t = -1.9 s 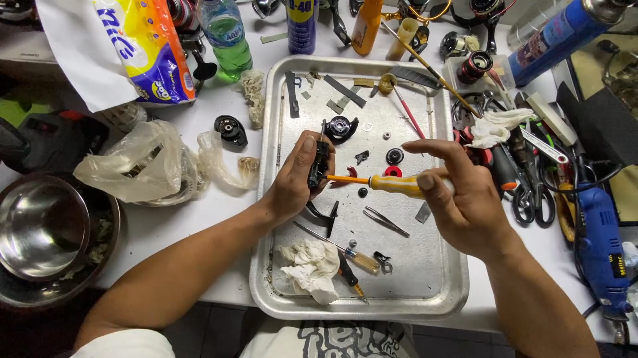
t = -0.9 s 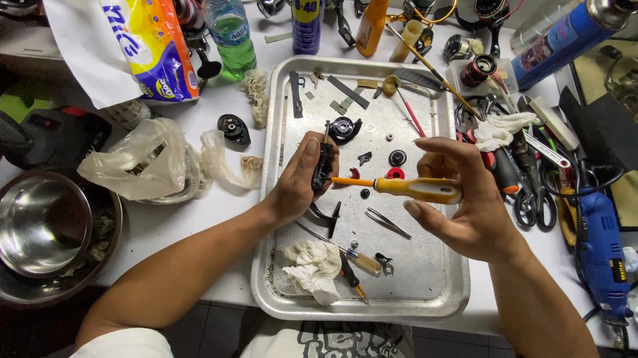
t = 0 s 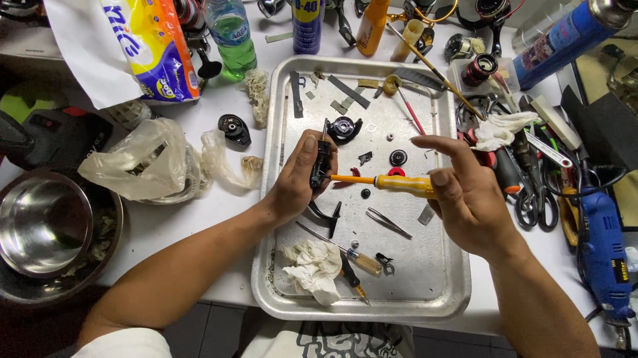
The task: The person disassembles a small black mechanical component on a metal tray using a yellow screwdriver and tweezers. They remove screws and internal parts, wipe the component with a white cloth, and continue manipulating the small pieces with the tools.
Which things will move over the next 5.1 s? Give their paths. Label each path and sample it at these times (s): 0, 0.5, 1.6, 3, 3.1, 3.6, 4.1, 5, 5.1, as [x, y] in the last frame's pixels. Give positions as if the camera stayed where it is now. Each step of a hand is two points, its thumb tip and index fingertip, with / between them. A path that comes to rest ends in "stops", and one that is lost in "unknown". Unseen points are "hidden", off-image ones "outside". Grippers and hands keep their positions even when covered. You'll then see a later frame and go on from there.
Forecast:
yellow screwdriver: [398, 183] [398, 183] [398, 183] [399, 178] [398, 179] [396, 177] [395, 176] [484, 196] [499, 207]
left hand: [314, 141]/[335, 154] [314, 141]/[334, 152] [315, 143]/[336, 154] [314, 142]/[334, 153] [313, 141]/[335, 151] [312, 141]/[333, 152] [312, 141]/[335, 153] [315, 138]/[328, 146] [331, 149]/[331, 149]
right hand: [440, 173]/[416, 144] [416, 197]/[424, 140] [437, 175]/[416, 146] [436, 171]/[420, 140] [431, 166]/[413, 147] [412, 180]/[409, 148] [412, 191]/[406, 168] [507, 208]/[492, 189] [519, 218]/[506, 199]

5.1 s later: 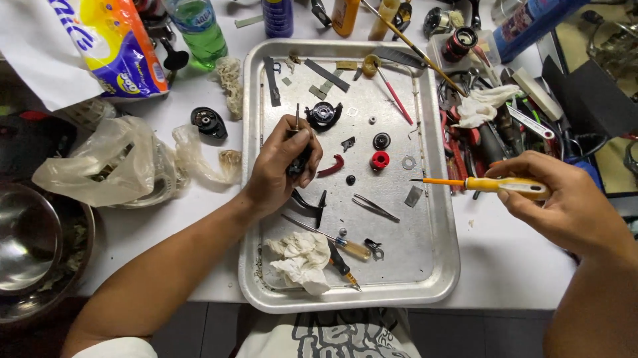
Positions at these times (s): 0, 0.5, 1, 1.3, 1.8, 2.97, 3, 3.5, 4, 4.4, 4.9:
black fishing reel body: [298, 155] [351, 212] [403, 241] [409, 238] [410, 216] [327, 176] [323, 175] [341, 216] [345, 223] [344, 218] [326, 185]
yellow screwdriver: [483, 184] [495, 209] [487, 215] [488, 217] [546, 207] [546, 119] [530, 117] [406, 176] [400, 179] [435, 159] [480, 131]
thin metal shaft: [297, 116] [365, 188] [421, 247] [425, 243] [434, 218] [341, 133] [337, 134] [368, 194] [370, 201] [388, 187] [424, 148]
left hand: [307, 137]/[309, 137] [362, 225]/[371, 213] [391, 238]/[406, 231] [394, 230]/[408, 230] [412, 228]/[430, 209] [336, 137]/[344, 166] [331, 138]/[341, 167] [351, 168]/[367, 219] [361, 183]/[367, 229] [358, 173]/[367, 224] [326, 144]/[351, 191]
right hand: [503, 193]/[491, 176] [507, 220]/[505, 204] [497, 230]/[506, 212] [500, 231]/[504, 214] [563, 217]/[553, 193] [569, 135]/[521, 109] [550, 139]/[497, 109] [386, 191]/[382, 179] [384, 196]/[381, 192] [412, 169]/[411, 172] [454, 136]/[458, 149]

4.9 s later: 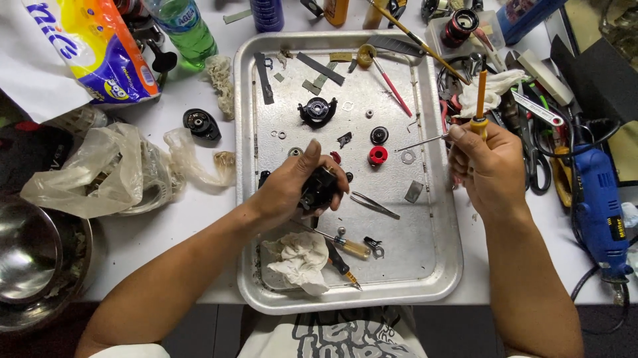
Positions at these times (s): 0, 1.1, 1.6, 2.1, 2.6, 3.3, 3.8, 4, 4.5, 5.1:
black fishing reel body: [318, 188] [286, 154] [277, 148] [263, 140] [266, 146] [272, 148] [276, 152] [284, 157] [300, 172] [289, 157]
yellow screwdriver: [480, 123] [462, 127] [449, 131] [418, 123] [410, 117] [408, 117] [401, 118] [399, 119] [414, 95] [382, 132]
thin metal shaft: [421, 143] [410, 143] [392, 152] [381, 161] [385, 154] [394, 154] [383, 156] [375, 152] stops
left hand: [315, 146]/[345, 192] [257, 102]/[316, 144] [238, 95]/[309, 134] [214, 89]/[298, 122] [220, 93]/[302, 129] [228, 95]/[307, 132] [233, 101]/[309, 138] [244, 106]/[316, 143] [288, 122]/[335, 155] [264, 114]/[315, 128]
right hand: [452, 129]/[456, 143] [444, 135]/[444, 142] [432, 141]/[434, 144] [416, 143]/[424, 149] [408, 140]/[415, 143] [403, 134]/[410, 135] [398, 129]/[409, 131] [396, 132]/[408, 134] [401, 102]/[408, 128] [381, 145]/[378, 152]

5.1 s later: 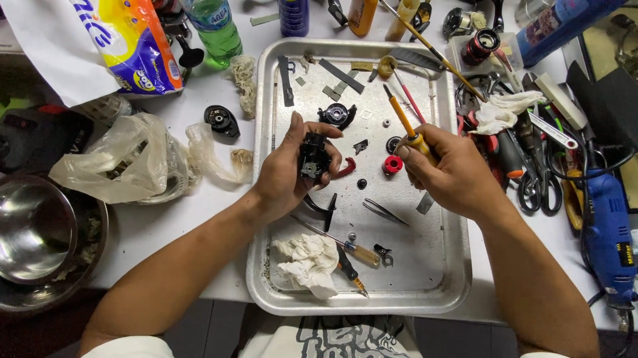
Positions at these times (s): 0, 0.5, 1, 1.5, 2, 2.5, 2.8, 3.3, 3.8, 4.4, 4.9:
black fishing reel body: [312, 158] [300, 132] [328, 144] [332, 145] [338, 154] [342, 165] [344, 167] [344, 169] [345, 168] [342, 165] [328, 163]
yellow screwdriver: [414, 139] [396, 195] [384, 228] [388, 237] stops
metal tweezers: [386, 212] [386, 212] [386, 212] [382, 210] [383, 198] [387, 185] [383, 186] [381, 186] [379, 187] [381, 188] [386, 183]
small metal slider piece: [310, 170] [304, 146] [337, 157] [341, 156] [345, 164] [347, 177] [348, 179] [348, 179] [348, 178] [347, 178] [358, 179]
left hand: [292, 114]/[339, 131] [280, 105]/[316, 101] [303, 123]/[339, 116] [305, 129]/[339, 117] [311, 138]/[345, 125] [324, 143]/[357, 140] [329, 146]/[359, 143] [329, 146]/[360, 145] [329, 146]/[361, 143] [327, 144]/[359, 141] [318, 132]/[350, 139]
right hand: [404, 153]/[399, 160] [396, 212]/[393, 197] [392, 241]/[388, 222] [400, 226]/[394, 207] [392, 214]/[396, 206] [387, 196]/[392, 182] [383, 195]/[389, 182] [382, 193]/[382, 182] [383, 193]/[386, 184] [385, 196]/[390, 186] [396, 191]/[399, 183]

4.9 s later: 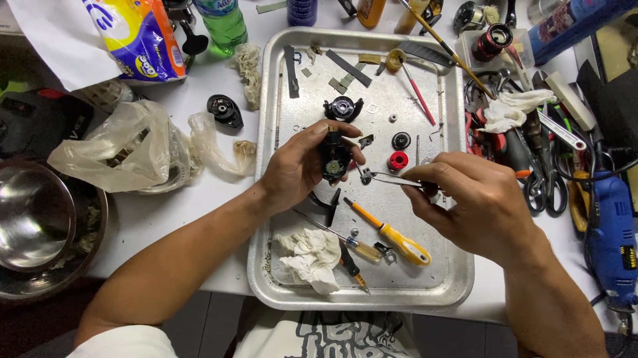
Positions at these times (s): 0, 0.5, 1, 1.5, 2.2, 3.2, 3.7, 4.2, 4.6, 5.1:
black fishing reel body: [334, 157] [320, 160] [266, 111] [267, 110] [318, 136] [354, 171] [347, 175] [338, 195] [343, 204] [345, 203]
metal tweezers: [397, 180] [392, 176] [371, 151] [316, 137] [380, 164] [395, 211] stops
crumpled white cloth: [311, 258] [311, 258] [311, 258] [311, 258] [311, 258] [311, 258] [301, 262] [414, 177] [389, 159] [415, 133]
small metal slider piece: [365, 175] [362, 173] [343, 148] [292, 139] hidden hidden hidden [296, 147] stops
left hand: [324, 125]/[357, 133] [345, 150]/[345, 150] [261, 75]/[280, 77] [254, 68]/[283, 76] [296, 103]/[339, 94] [335, 155]/[366, 130] [330, 160]/[366, 128] [326, 173]/[374, 130] [329, 182]/[378, 135] [333, 177]/[384, 136]
right hand: [403, 188]/[407, 180] [396, 185]/[402, 176] [374, 155]/[379, 149] [325, 139]/[329, 137] [385, 169]/[386, 159] [401, 219]/[401, 206] [313, 283]/[310, 251] [433, 203]/[446, 190] [387, 174]/[394, 146] [418, 142]/[423, 138]

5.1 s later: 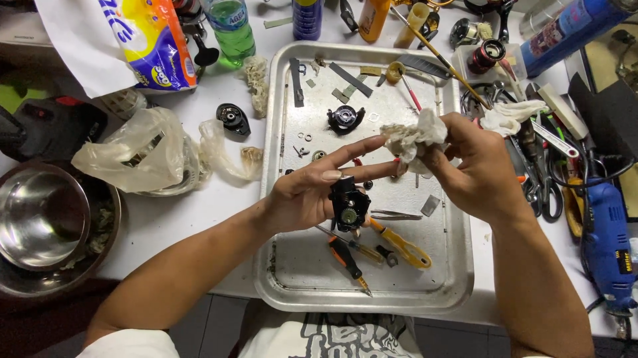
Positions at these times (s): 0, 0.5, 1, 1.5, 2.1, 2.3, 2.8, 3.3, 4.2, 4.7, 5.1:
black fishing reel body: [349, 204] [354, 205] [359, 197] [366, 183] [362, 201] [363, 199] [348, 164] [346, 165] [351, 186] [355, 187] [359, 186]
crumpled white cloth: [415, 139] [427, 131] [420, 158] [413, 169] [391, 189] [393, 189] [369, 203] [299, 273] stops
left hand: [339, 178]/[385, 142] [341, 179]/[388, 144] [353, 181]/[369, 176] [348, 163]/[373, 164] [363, 172]/[373, 160] [365, 173]/[369, 167] [335, 135]/[345, 136] [334, 138]/[338, 142] [349, 157]/[350, 166] [348, 163]/[353, 162] [350, 169]/[357, 163]
right hand: [418, 148]/[423, 144] [425, 142]/[434, 112] [426, 162]/[416, 147] [410, 175]/[407, 153] [374, 192]/[359, 186] [375, 194]/[373, 192] [371, 221]/[369, 211] [333, 273]/[327, 255] [386, 209]/[392, 204] [388, 204]/[394, 198] [387, 204]/[394, 197]

